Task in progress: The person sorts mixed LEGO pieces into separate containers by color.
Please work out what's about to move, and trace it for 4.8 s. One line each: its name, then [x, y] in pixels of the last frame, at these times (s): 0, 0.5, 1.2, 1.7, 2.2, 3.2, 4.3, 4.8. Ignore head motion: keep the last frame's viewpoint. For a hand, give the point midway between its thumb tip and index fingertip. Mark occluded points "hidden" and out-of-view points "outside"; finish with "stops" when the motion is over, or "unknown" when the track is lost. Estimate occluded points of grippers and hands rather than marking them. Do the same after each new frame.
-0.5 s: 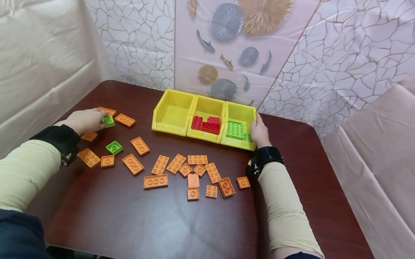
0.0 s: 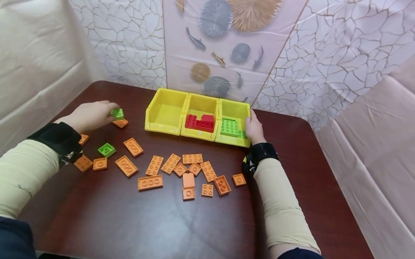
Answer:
green square LEGO brick: [117, 114] [220, 119] [246, 118] [242, 131] stops
green square LEGO brick: [106, 150] [106, 150] [106, 150] [106, 150] [106, 150] hidden [110, 148] [203, 126]
left hand: [125, 115] [223, 118] [246, 120] [246, 127] [246, 126] [214, 120] [122, 146] [209, 127]

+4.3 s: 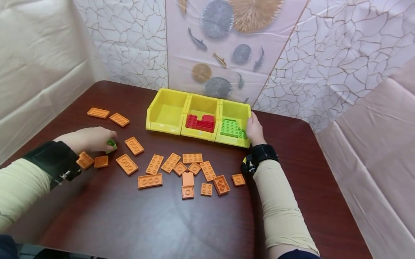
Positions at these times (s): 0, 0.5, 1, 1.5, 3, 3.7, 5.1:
green square LEGO brick: [112, 146] [204, 125] [246, 120] [245, 127] stops
orange 2x4 LEGO plate: [99, 113] [99, 113] [99, 113] [99, 113] [99, 113] [103, 112] [174, 125]
left hand: [124, 144] [209, 127] [250, 120] [249, 123] [109, 107] [108, 113] [179, 124]

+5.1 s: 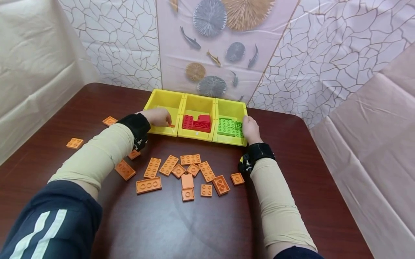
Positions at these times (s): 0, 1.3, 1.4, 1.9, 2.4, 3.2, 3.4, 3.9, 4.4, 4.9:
orange 2x4 LEGO plate: [111, 122] [115, 124] [115, 124] [122, 115] [162, 117] [171, 124] [171, 124] [167, 124] stops
left hand: [174, 125] [119, 123] [119, 125] [128, 118] [166, 118] [176, 126] [177, 126] [176, 119] [147, 112] [96, 123]

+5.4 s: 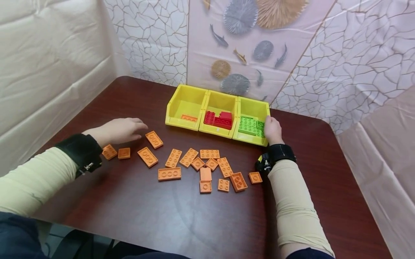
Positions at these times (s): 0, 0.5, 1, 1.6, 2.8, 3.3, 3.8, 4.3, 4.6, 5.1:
orange 2x4 LEGO plate: [154, 140] [158, 141] [181, 118] [193, 115] [190, 117] stops
orange 2x4 LEGO plate: [109, 152] [109, 152] [109, 152] [109, 152] [109, 152] [109, 152] [108, 150] [117, 135] [155, 120] [193, 101]
left hand: [149, 134] [164, 141] [187, 121] [198, 117] [177, 115] [123, 122] [116, 149] [125, 137] [158, 123] [194, 105]

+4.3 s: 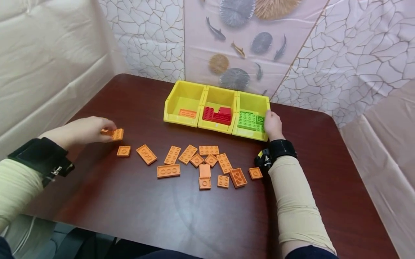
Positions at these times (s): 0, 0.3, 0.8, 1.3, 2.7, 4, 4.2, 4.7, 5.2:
orange 2x4 LEGO plate: [112, 134] [150, 117] [190, 97] [193, 107] hidden hidden hidden hidden hidden
orange 2x4 LEGO plate: [147, 155] [147, 155] [147, 155] [147, 155] [147, 155] [192, 102] [193, 104] [193, 110] [191, 109]
left hand: [122, 135] [155, 120] [192, 102] [195, 109] [167, 137] [193, 105] [192, 108] [195, 109] [197, 107]

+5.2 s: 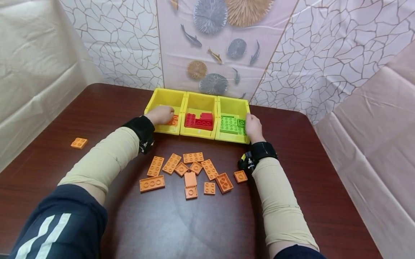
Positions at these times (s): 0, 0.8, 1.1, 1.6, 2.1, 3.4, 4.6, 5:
orange 2x4 LEGO plate: [155, 166] [155, 166] [155, 166] [157, 146] [169, 113] [175, 114] [170, 114] [170, 114]
left hand: [178, 114] [167, 149] [162, 162] [165, 145] [175, 114] [184, 114] [181, 159] [182, 161]

